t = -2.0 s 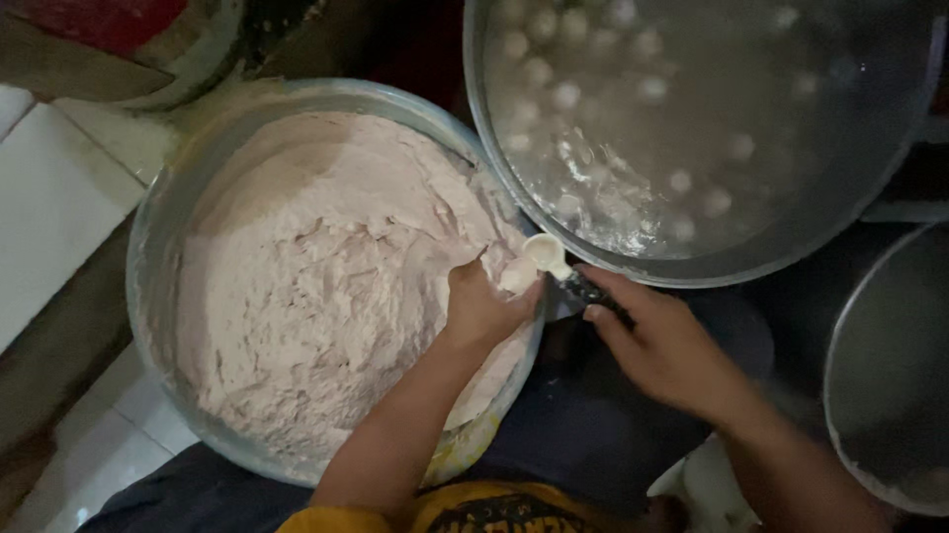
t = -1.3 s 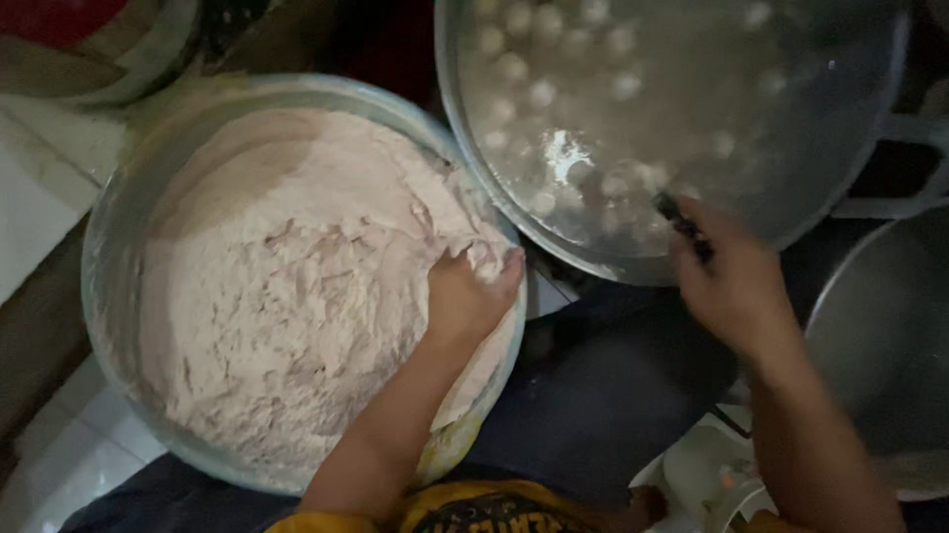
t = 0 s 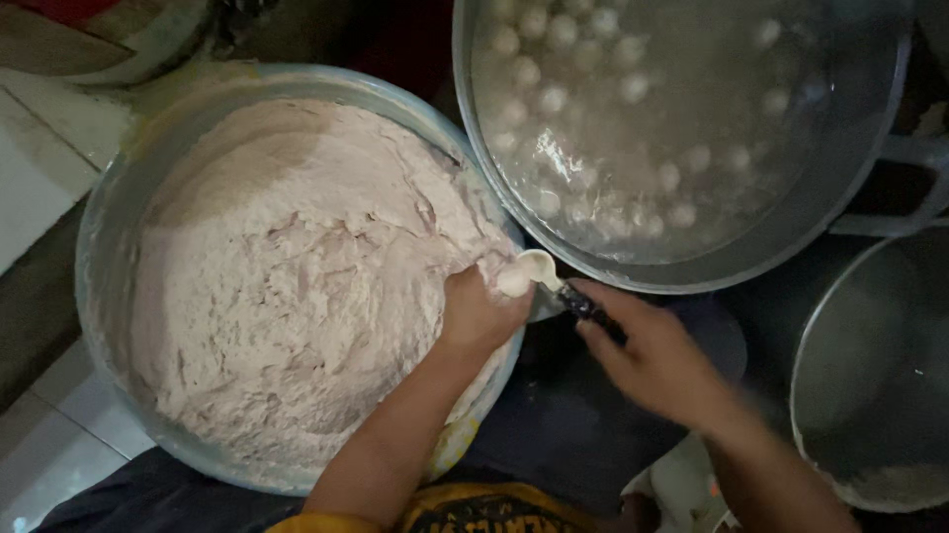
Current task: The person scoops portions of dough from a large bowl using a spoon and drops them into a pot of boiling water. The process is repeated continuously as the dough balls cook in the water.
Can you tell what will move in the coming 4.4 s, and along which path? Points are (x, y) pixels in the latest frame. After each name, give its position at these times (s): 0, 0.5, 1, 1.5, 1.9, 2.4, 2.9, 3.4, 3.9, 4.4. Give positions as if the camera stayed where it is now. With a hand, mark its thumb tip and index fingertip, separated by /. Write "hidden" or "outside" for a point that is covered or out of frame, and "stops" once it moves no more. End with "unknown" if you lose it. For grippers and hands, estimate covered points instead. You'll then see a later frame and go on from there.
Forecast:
white scoop spoon with black handle: (565, 292) (582, 227) (648, 111) (558, 259) (592, 236) (584, 259) (576, 262) (614, 257) (561, 279) (686, 173)
left hand: (532, 275)/(518, 270) (441, 183)/(392, 186) (498, 206)/(481, 192) (524, 249)/(511, 244) (520, 250)/(491, 235) (527, 251)/(509, 254) (527, 262)/(496, 242) (532, 258)/(513, 257) (528, 273)/(492, 247) (530, 259)/(515, 259)
right hand: (589, 330)/(580, 280) (591, 254)/(583, 220) (654, 141)/(660, 117) (583, 296)/(572, 260) (612, 272)/(601, 232) (610, 285)/(599, 243) (603, 296)/(586, 252) (627, 289)/(616, 248) (590, 302)/(570, 271) (675, 221)/(670, 194)

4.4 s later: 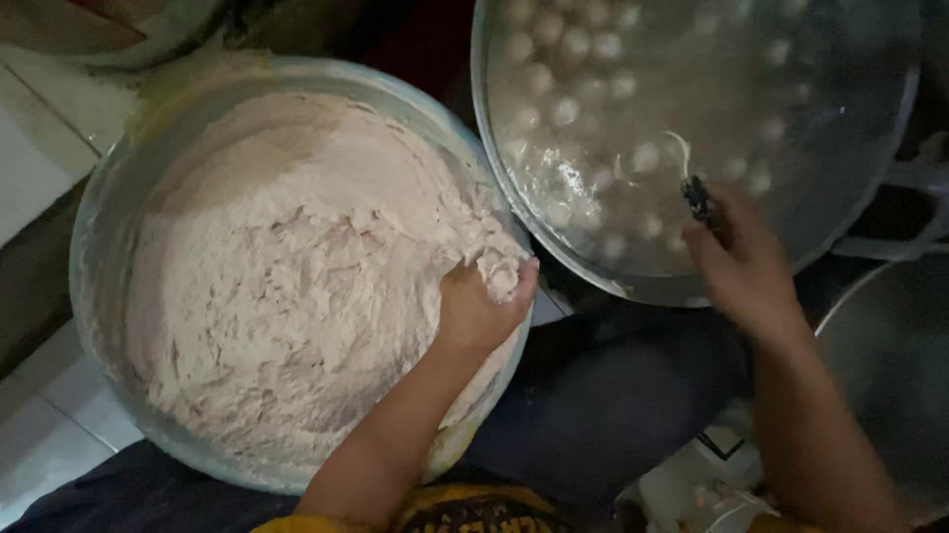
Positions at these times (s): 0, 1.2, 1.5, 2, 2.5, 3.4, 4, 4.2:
white scoop spoon with black handle: (692, 187) (661, 134) (696, 143) (553, 284) (674, 171) (631, 228) (556, 292) (543, 297)
left hand: (533, 264)/(518, 263) (505, 256)/(453, 235) (522, 245)/(508, 238) (536, 263)/(516, 260) (542, 259)/(509, 242) (530, 267)/(501, 255) (526, 279)/(508, 262) (521, 278)/(501, 269)
right hand: (679, 234)/(675, 206) (652, 161)/(669, 132) (687, 187)/(687, 178) (585, 314)/(568, 276) (676, 209)/(672, 180) (639, 263)/(635, 226) (578, 332)/(571, 288) (562, 335)/(547, 299)

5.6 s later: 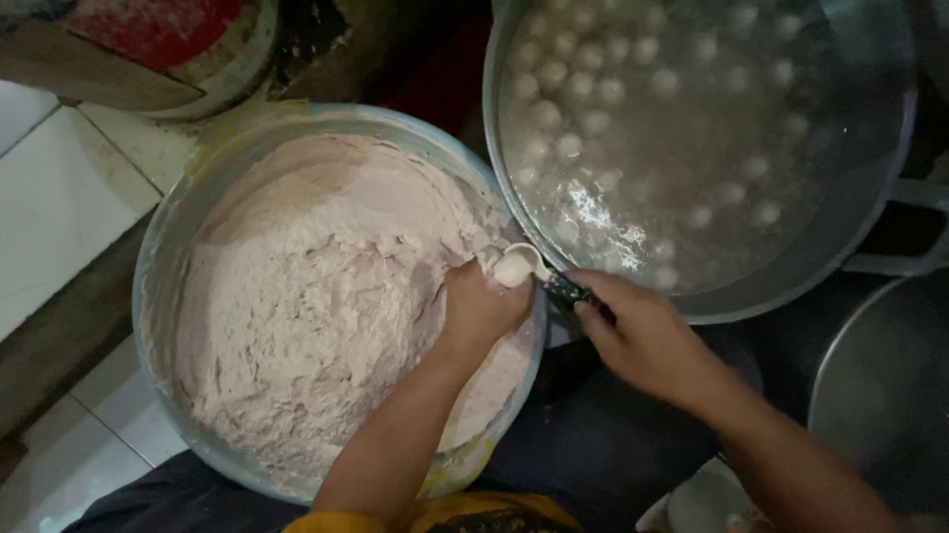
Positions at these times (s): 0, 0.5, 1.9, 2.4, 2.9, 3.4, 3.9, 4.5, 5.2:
white scoop spoon with black handle: (553, 280) (600, 180) (581, 289) (659, 241) (584, 314) (581, 279) (700, 187) (577, 310) (662, 257)
left hand: (531, 265)/(520, 263) (540, 264)/(512, 245) (548, 278)/(535, 278) (558, 294)/(514, 280) (548, 300)/(529, 283) (461, 286)/(432, 295) (538, 291)/(462, 269) (550, 297)/(538, 289) (547, 283)/(519, 279)
right hand: (578, 311)/(565, 280) (617, 212)/(614, 180) (612, 321)/(601, 281) (677, 286)/(674, 239) (616, 349)/(598, 302) (605, 306)/(592, 276) (707, 223)/(720, 192) (602, 348)/(589, 307) (669, 297)/(663, 262)

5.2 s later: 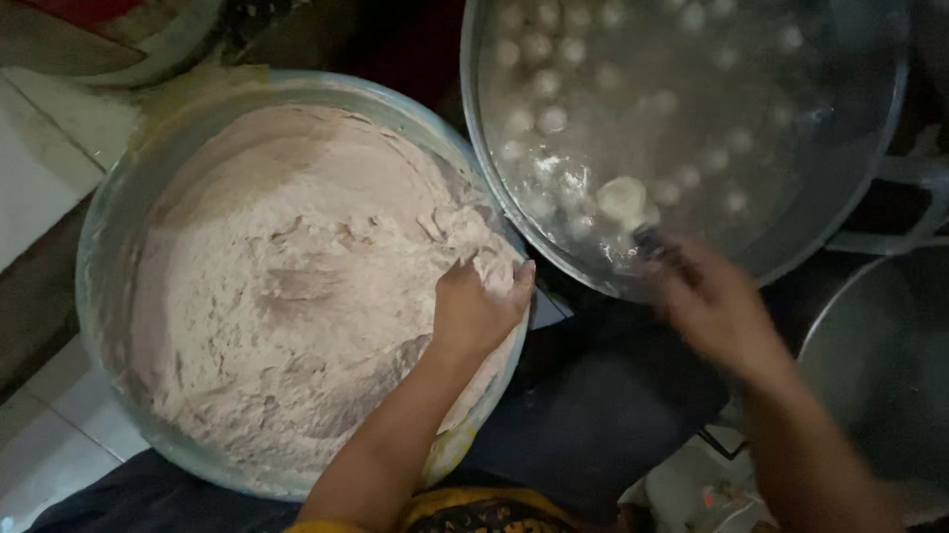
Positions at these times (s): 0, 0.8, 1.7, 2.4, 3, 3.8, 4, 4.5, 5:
white scoop spoon with black handle: (647, 235) (636, 221) (606, 229) hidden hidden (574, 272) (557, 282) (637, 214) (556, 287)
left hand: (529, 264)/(500, 260) (538, 282)/(500, 265) (518, 298)/(452, 278) (526, 336)/(468, 322) (517, 266)/(460, 243) (531, 260)/(511, 240) (532, 268)/(517, 259) (540, 259)/(507, 242) (538, 276)/(524, 262)
right hand: (653, 277)/(647, 241) (651, 262)/(651, 210) (608, 272)/(607, 225) (379, 353)/(344, 281) (516, 198)/(525, 128) (607, 299)/(592, 263) (576, 311)/(563, 272) (649, 247)/(649, 200) (580, 319)/(567, 277)

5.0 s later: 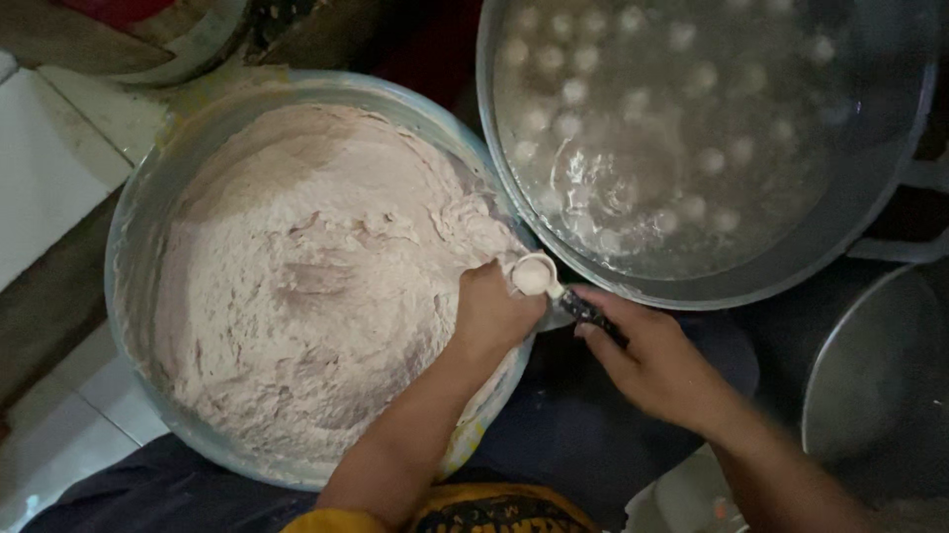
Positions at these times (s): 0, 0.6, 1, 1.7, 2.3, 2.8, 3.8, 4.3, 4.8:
white scoop spoon with black handle: (562, 295) (666, 218) (561, 302) (660, 221) (565, 250) (655, 136) (542, 272) (597, 162) (534, 269)
left hand: (544, 283)/(530, 267) (546, 269)/(526, 256) (546, 284)/(531, 267) (543, 267)/(520, 261) (490, 250)/(468, 261) (296, 135)/(229, 137) (520, 253)/(506, 246) (529, 243)/(505, 221) (520, 249)/(506, 245)
right hand: (586, 329)/(573, 285) (667, 262)/(663, 218) (581, 336)/(567, 289) (660, 261)/(657, 221) (589, 266)/(575, 255) (648, 163)/(663, 118) (561, 306)/(552, 266) (611, 197)/(616, 165) (556, 298)/(548, 264)

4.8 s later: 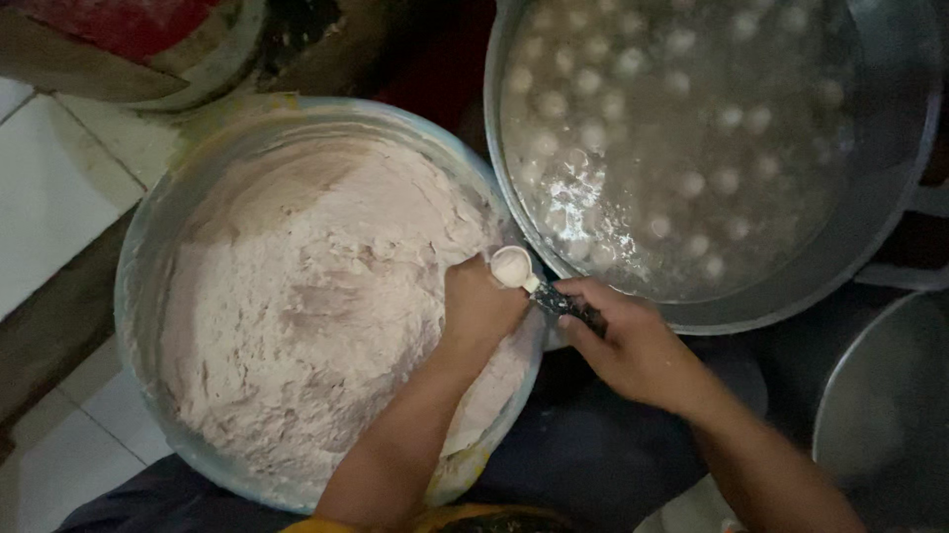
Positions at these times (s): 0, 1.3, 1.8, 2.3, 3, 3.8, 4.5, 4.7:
white scoop spoon with black handle: (541, 292) (591, 234) (576, 273) (577, 242) (688, 152) (556, 297) (568, 302) (556, 318)
left hand: (527, 270)/(513, 265) (539, 277)/(498, 257) (533, 273)/(518, 264) (526, 286)/(473, 263) (533, 263)/(489, 242) (528, 283)/(504, 269) (543, 285)/(525, 274) (543, 297)/(524, 282)
right hand: (563, 321)/(555, 287) (603, 267)/(592, 224) (601, 303)/(588, 263) (597, 266)/(584, 247) (670, 171)/(701, 127) (586, 327)/(569, 290) (588, 336)/(581, 288) (579, 354)/(563, 310)

